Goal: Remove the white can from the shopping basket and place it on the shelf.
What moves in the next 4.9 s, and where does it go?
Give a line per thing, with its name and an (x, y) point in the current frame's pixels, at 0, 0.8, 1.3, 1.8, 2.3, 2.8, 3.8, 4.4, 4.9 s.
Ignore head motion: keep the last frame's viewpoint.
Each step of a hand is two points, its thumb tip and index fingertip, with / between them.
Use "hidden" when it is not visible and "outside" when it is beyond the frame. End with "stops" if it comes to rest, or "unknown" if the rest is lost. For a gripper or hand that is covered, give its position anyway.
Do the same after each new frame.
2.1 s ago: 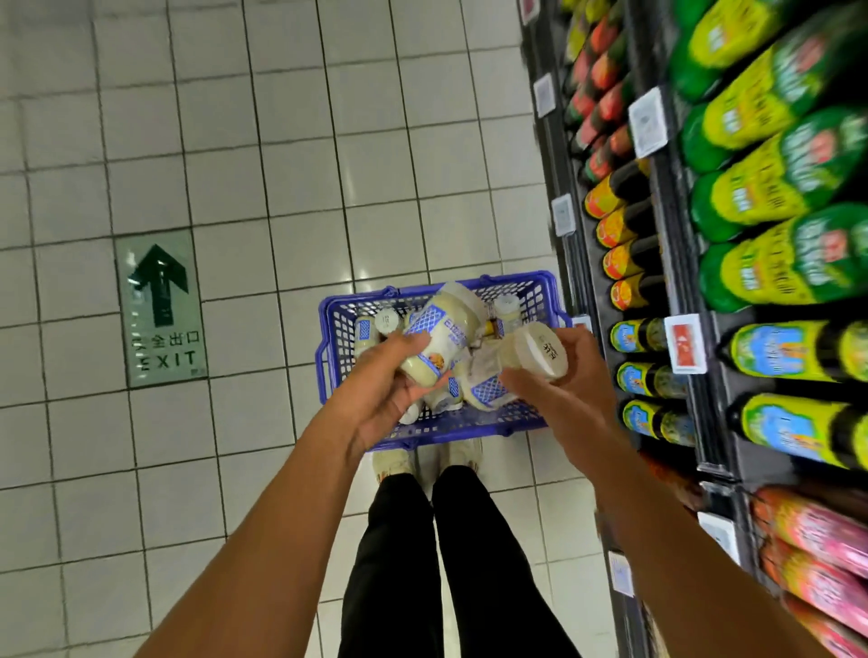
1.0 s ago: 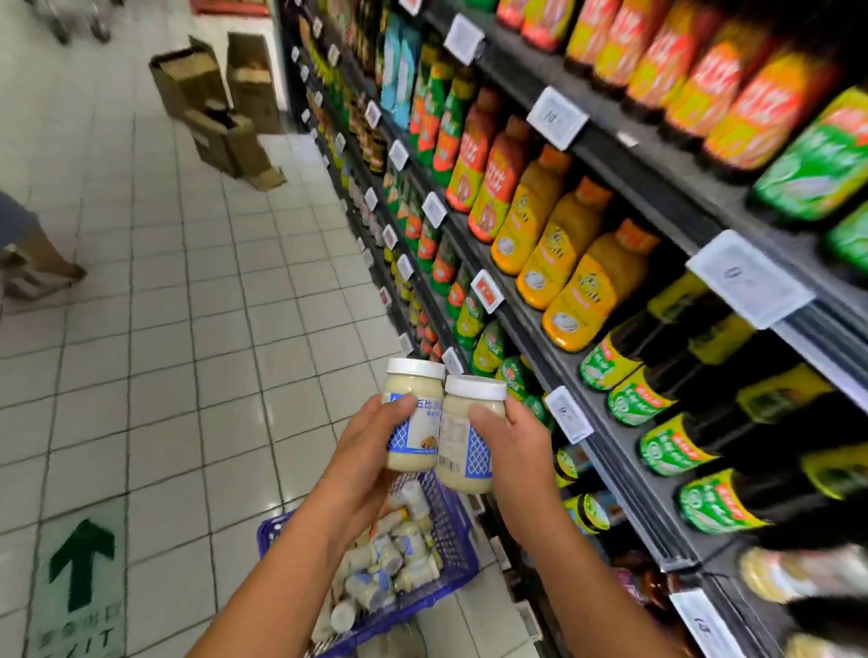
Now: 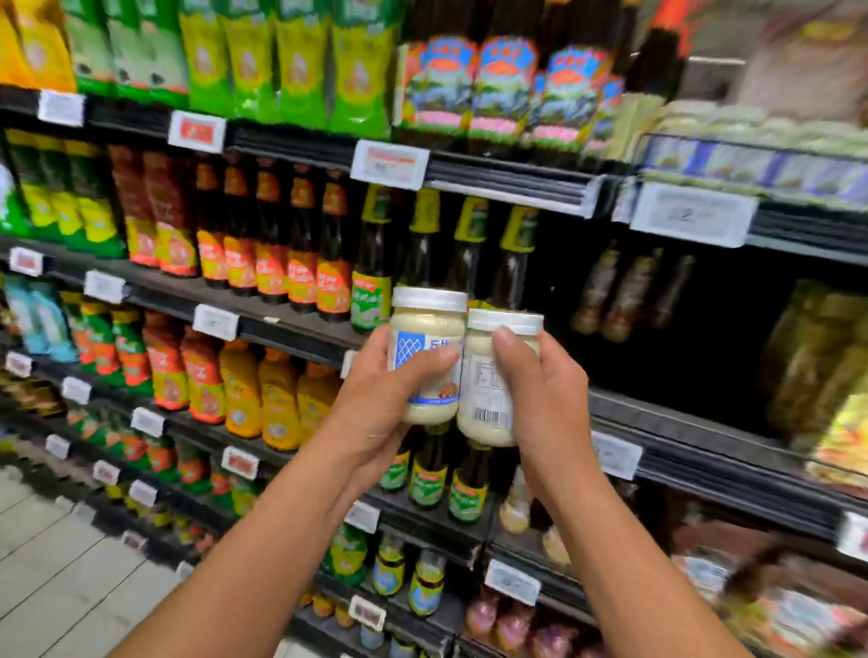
white-lidded mayonnaise jar with blue label: (426, 355) outside outside (804, 96) (772, 136) (782, 131) (770, 138) (767, 145) (792, 152)
white-lidded mayonnaise jar with blue label: (498, 377) outside outside outside (849, 145) (845, 143) (844, 148) (841, 148) (867, 157)
left hand: (458, 357)/(443, 331) outside/(858, 53) outside (831, 110)/(797, 106) (787, 155)/(772, 145) (837, 89)/(792, 99) (796, 114)/(793, 97) (773, 145)/(793, 99) (807, 152)/(823, 95)
right hand: (500, 335)/(481, 334) outside outside outside/(848, 83) (842, 116)/(834, 117) (852, 88)/(841, 97) (865, 111)/outside (858, 119)/outside outside

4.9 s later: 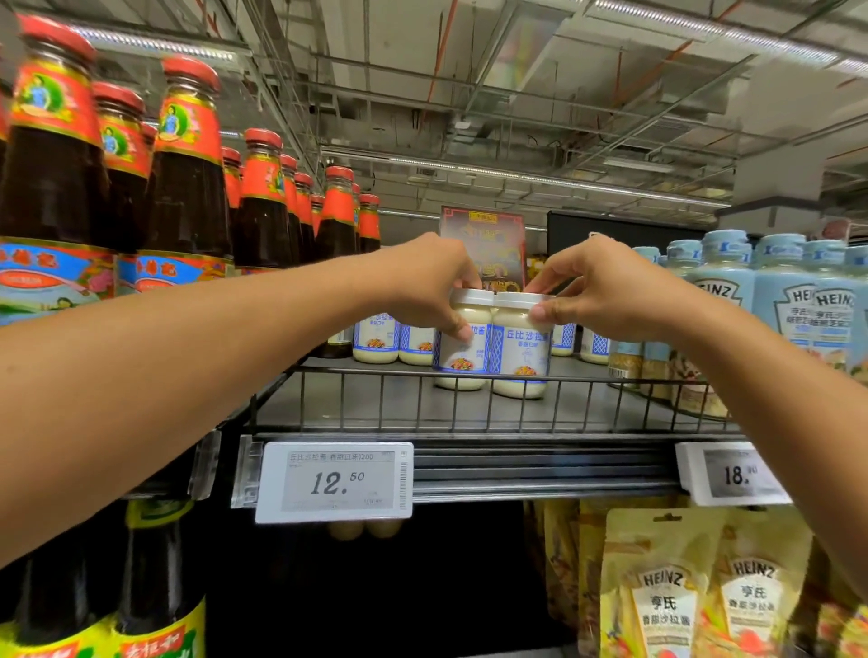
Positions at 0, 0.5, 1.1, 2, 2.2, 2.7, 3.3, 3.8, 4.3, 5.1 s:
left hand: (477, 338)/(476, 281) (485, 336)/(463, 312) (480, 330)/(461, 311) (477, 331)/(464, 304) (492, 312)/(478, 273) (483, 292)/(463, 264) (206, 312)/(163, 269) unknown
right hand: (524, 316)/(525, 301) (525, 317)/(526, 301) (516, 317)/(520, 301) (514, 315)/(506, 293) (503, 300)/(501, 273) (464, 293)/(462, 285) (154, 302)/(156, 273) unknown

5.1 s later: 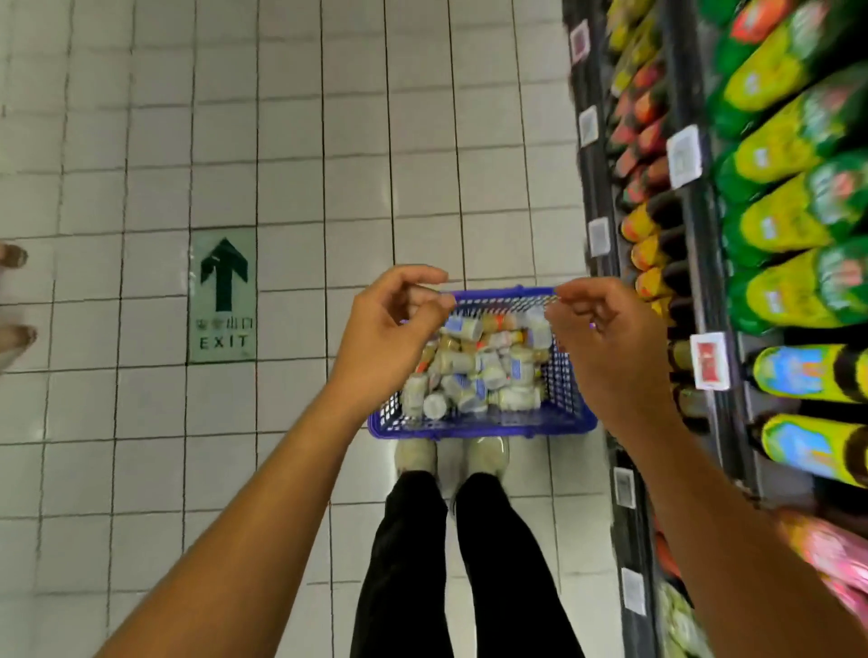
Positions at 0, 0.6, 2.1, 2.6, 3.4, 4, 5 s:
white-lidded mayonnaise jar with blue label: (461, 392) (461, 392) (468, 390) (454, 383) (470, 332) (738, 85) hidden
white-lidded mayonnaise jar with blue label: (521, 366) (521, 366) (527, 381) (507, 380) (548, 340) outside hidden
left hand: (445, 298)/(448, 281) (440, 370)/(444, 359) (474, 402)/(470, 376) (458, 369)/(462, 366) (476, 295)/(495, 312) outside/(760, 52) unknown
right hand: (553, 302)/(565, 290) (514, 367)/(516, 362) (530, 370)/(541, 382) (509, 383)/(502, 382) (533, 370)/(545, 335) outside unknown

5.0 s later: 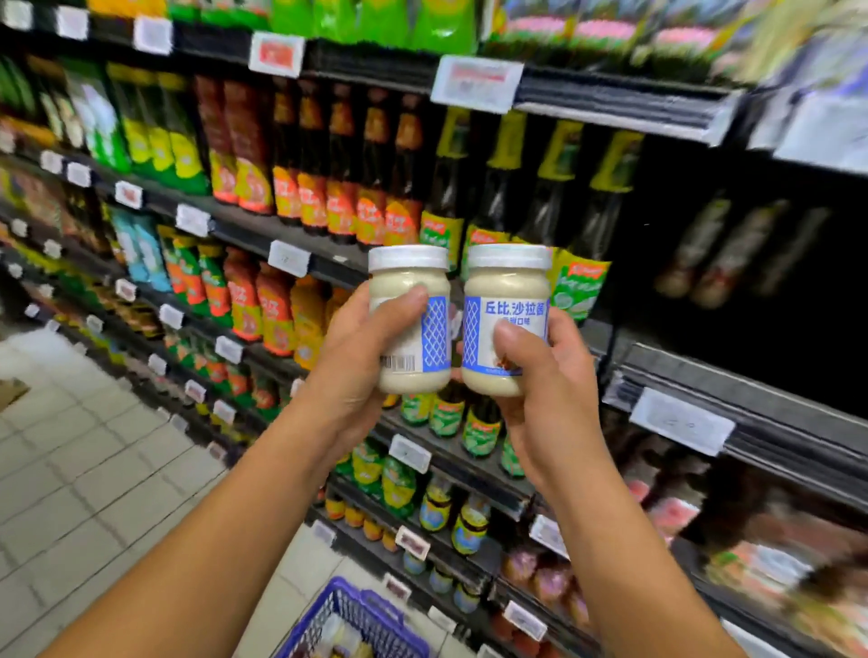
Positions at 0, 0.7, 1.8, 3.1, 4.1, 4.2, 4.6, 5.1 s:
white-lidded mayonnaise jar with blue label: (410, 319) outside outside outside outside outside (855, 55) outside
white-lidded mayonnaise jar with blue label: (506, 319) outside outside outside outside outside outside outside
left hand: (426, 300)/(433, 285) outside outside outside outside outside outside outside
right hand: (497, 331)/(497, 304) outside outside outside outside outside outside outside

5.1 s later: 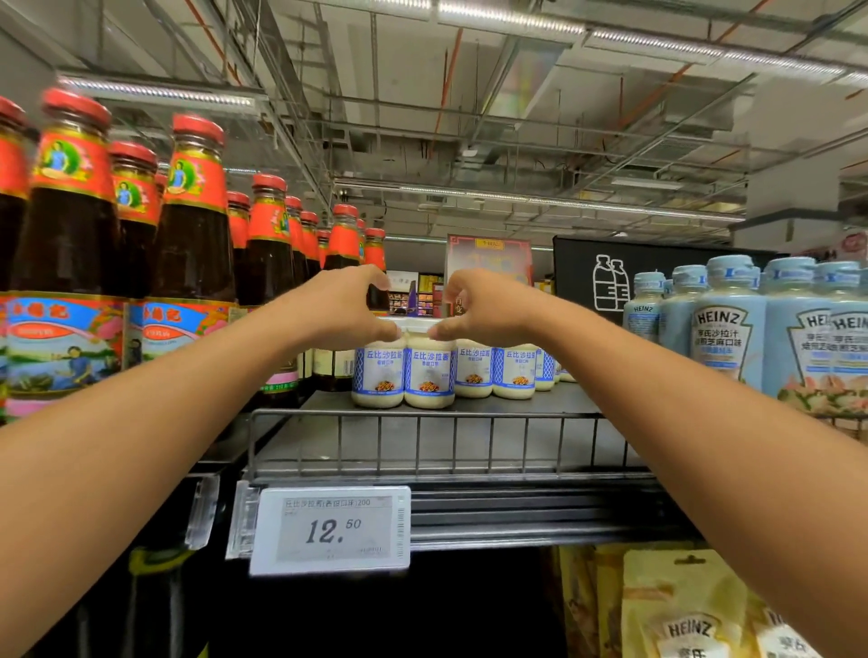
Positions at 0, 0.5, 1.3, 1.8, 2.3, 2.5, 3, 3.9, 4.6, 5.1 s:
left hand: (403, 330)/(389, 280) (415, 295)/(412, 290) outside unknown
right hand: (424, 329)/(442, 296) (420, 315)/(432, 302) outside unknown

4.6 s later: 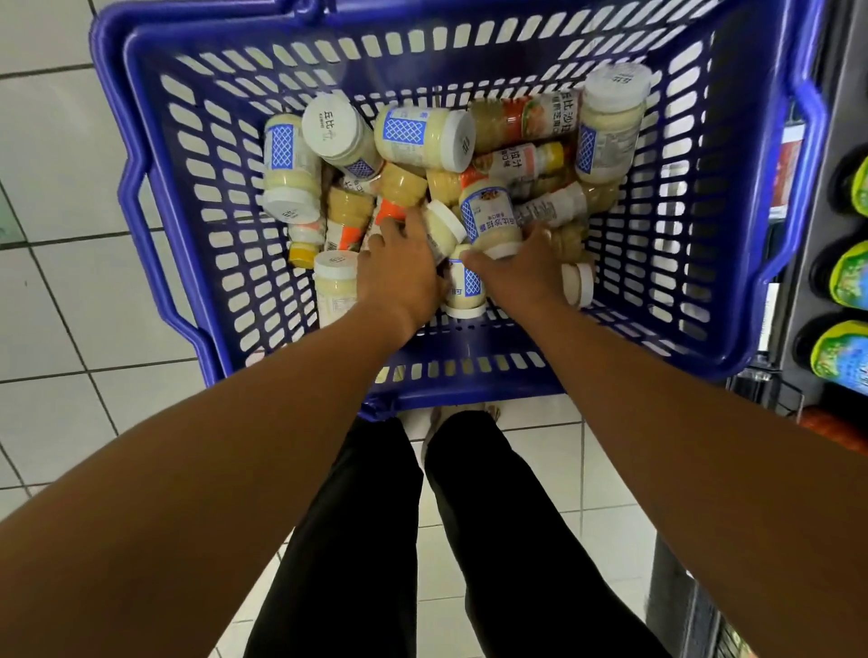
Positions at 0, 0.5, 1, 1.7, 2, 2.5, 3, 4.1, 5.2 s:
white-lidded mayonnaise jar with blue label: (433, 236) (427, 232) (412, 236) (387, 260) (371, 310) hidden hidden hidden hidden
white-lidded mayonnaise jar with blue label: (490, 218) (492, 219) (502, 242) (515, 299) hidden hidden hidden hidden hidden
left hand: (446, 276)/(410, 215) (441, 262)/(403, 211) (436, 251)/(408, 213) (393, 245)/(396, 228) (406, 269)/(389, 240) unknown
right hand: (463, 250)/(520, 225) (471, 238)/(513, 230) (481, 262)/(523, 225) (497, 288)/(525, 223) (540, 247)/(518, 216) unknown

